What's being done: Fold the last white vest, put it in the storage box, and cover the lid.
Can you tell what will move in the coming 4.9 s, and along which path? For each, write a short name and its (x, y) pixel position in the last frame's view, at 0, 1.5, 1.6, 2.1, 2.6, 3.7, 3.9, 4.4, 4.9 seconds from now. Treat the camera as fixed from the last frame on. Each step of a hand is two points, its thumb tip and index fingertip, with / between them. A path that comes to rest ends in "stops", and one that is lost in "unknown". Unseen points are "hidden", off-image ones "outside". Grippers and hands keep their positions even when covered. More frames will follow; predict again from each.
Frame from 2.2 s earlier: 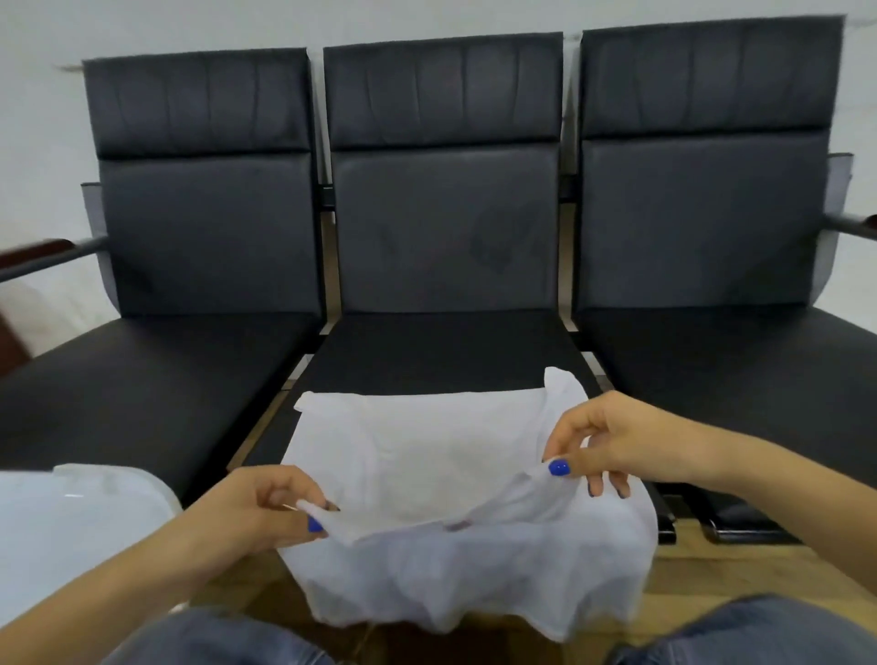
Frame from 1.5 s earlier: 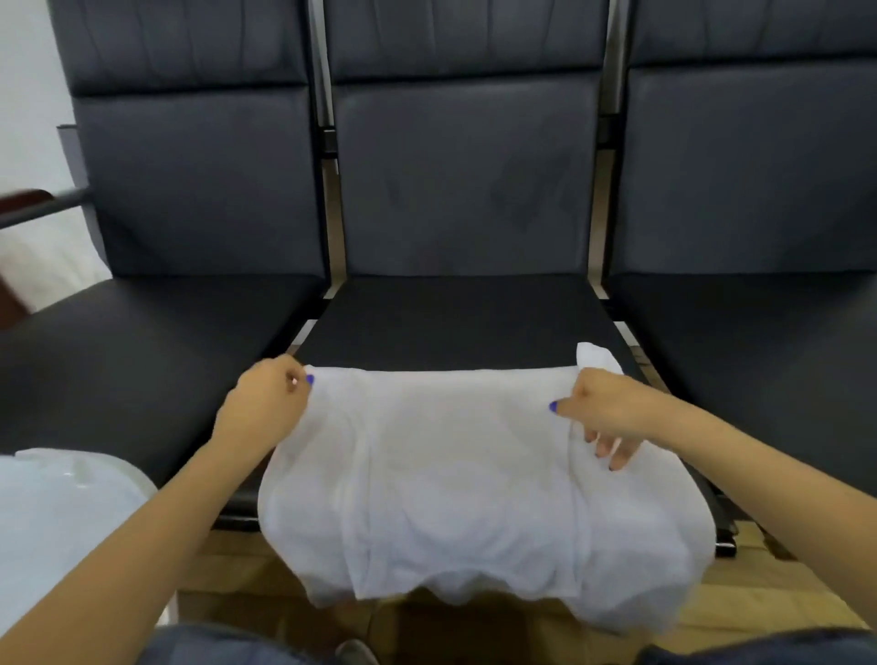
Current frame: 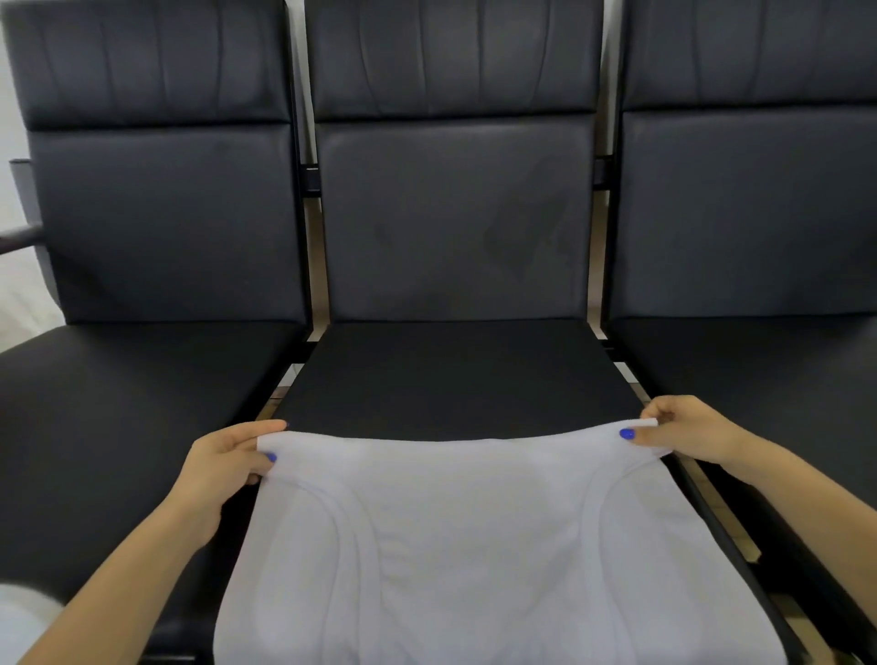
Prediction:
white vest: (473, 548) (475, 404) (470, 396) (479, 401) (490, 441) (498, 439) (522, 466) (529, 519) (551, 508)
left hand: (270, 468)/(286, 427) (260, 270)/(267, 236) (271, 273)/(273, 242) (275, 321)/(279, 294) (266, 469)/(289, 446) (435, 508)/(419, 443) (466, 531)/(450, 495) (445, 475)/(434, 457) (512, 437)/(507, 413)
right hand: (620, 437)/(641, 440) (678, 248)/(679, 244) (654, 243)/(654, 241) (670, 300)/(664, 290) (713, 437)/(701, 437) (675, 467)/(690, 473) (712, 490)/(704, 475) (762, 462)/(799, 466) (775, 472)/(806, 463)

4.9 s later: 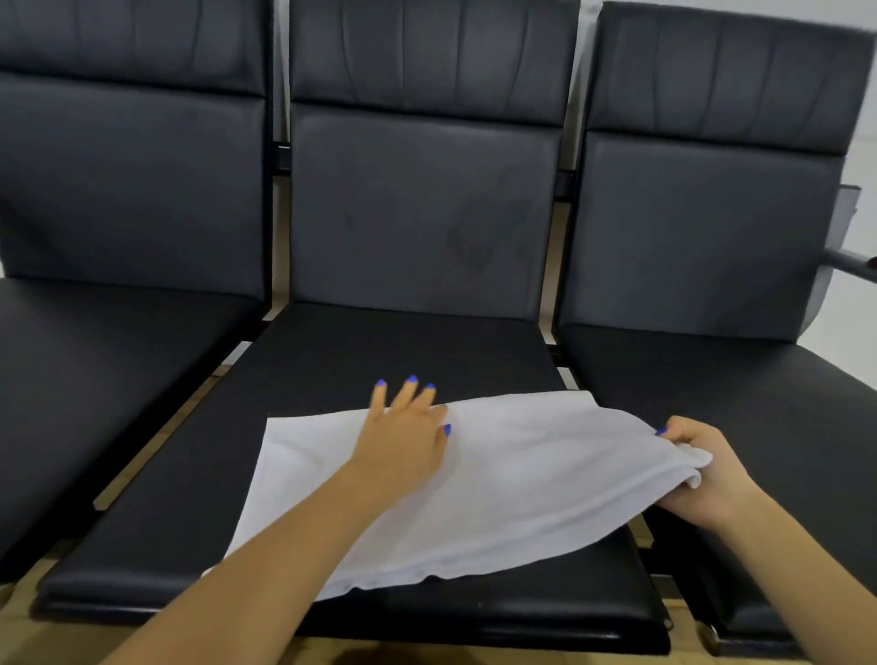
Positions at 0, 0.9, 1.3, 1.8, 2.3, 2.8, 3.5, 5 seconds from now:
white vest: (473, 487) (452, 492) (362, 516) (354, 496) (350, 505) (340, 506) (348, 502) (211, 433)
left hand: (446, 420)/(445, 398) (400, 371)/(422, 361) (270, 378)/(334, 399) (286, 430)/(319, 447) (301, 487)/(319, 457) (248, 481)/(227, 394) (312, 432)/(307, 398) (169, 460)/(235, 472)
right hand: (664, 461)/(693, 456) (556, 373)/(546, 366) (300, 446)/(270, 444) (280, 485)/(259, 462) (381, 468)/(353, 453) (387, 550)/(365, 479) (394, 506)/(373, 465) (177, 331)/(176, 321)

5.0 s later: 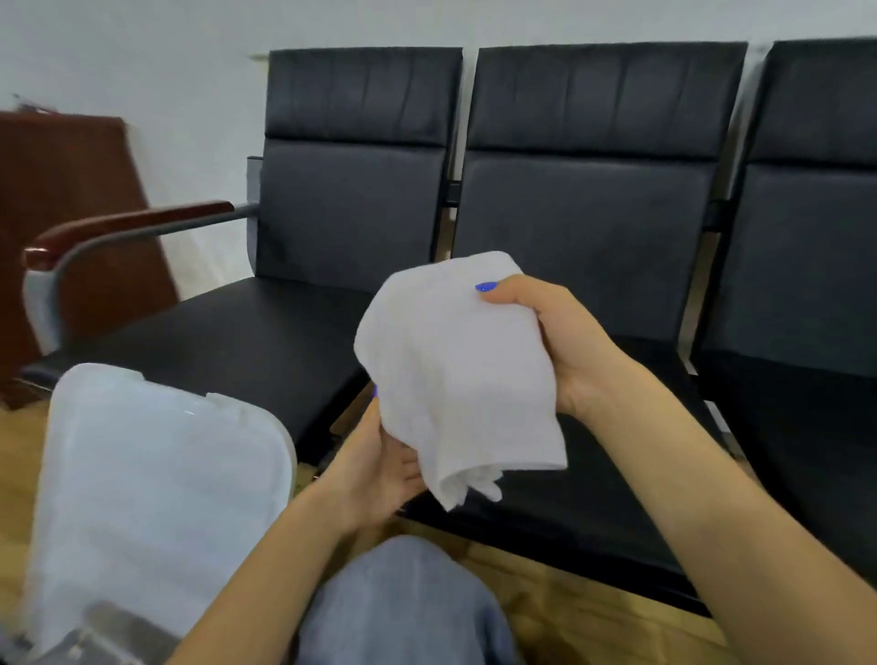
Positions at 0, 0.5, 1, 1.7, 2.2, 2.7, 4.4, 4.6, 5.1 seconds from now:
white vest: (459, 370) outside outside outside outside outside outside outside hidden
white plastic box lid: (151, 514) (151, 514) (151, 514) (151, 514) (151, 514) (180, 521) (7, 571) outside outside

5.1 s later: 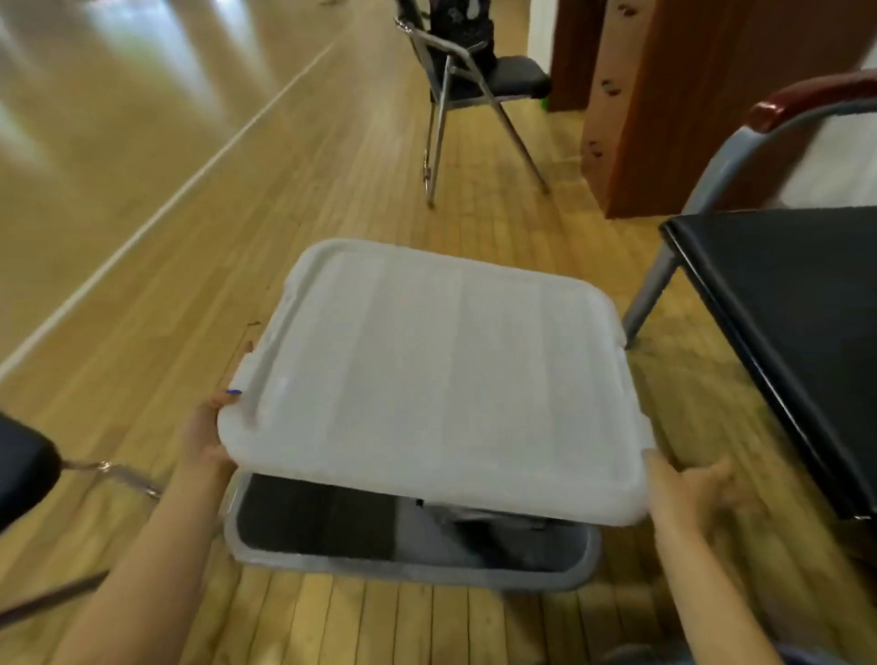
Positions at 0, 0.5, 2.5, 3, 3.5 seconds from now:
white plastic box lid: (438, 377) (415, 416) (426, 451) stops
left hand: (250, 395)/(274, 352) (263, 456)/(253, 468) unknown
right hand: (641, 462)/(715, 457) (568, 499)/(603, 479) (589, 522)/(622, 504) (557, 493)/(579, 486) (554, 479)/(583, 478)

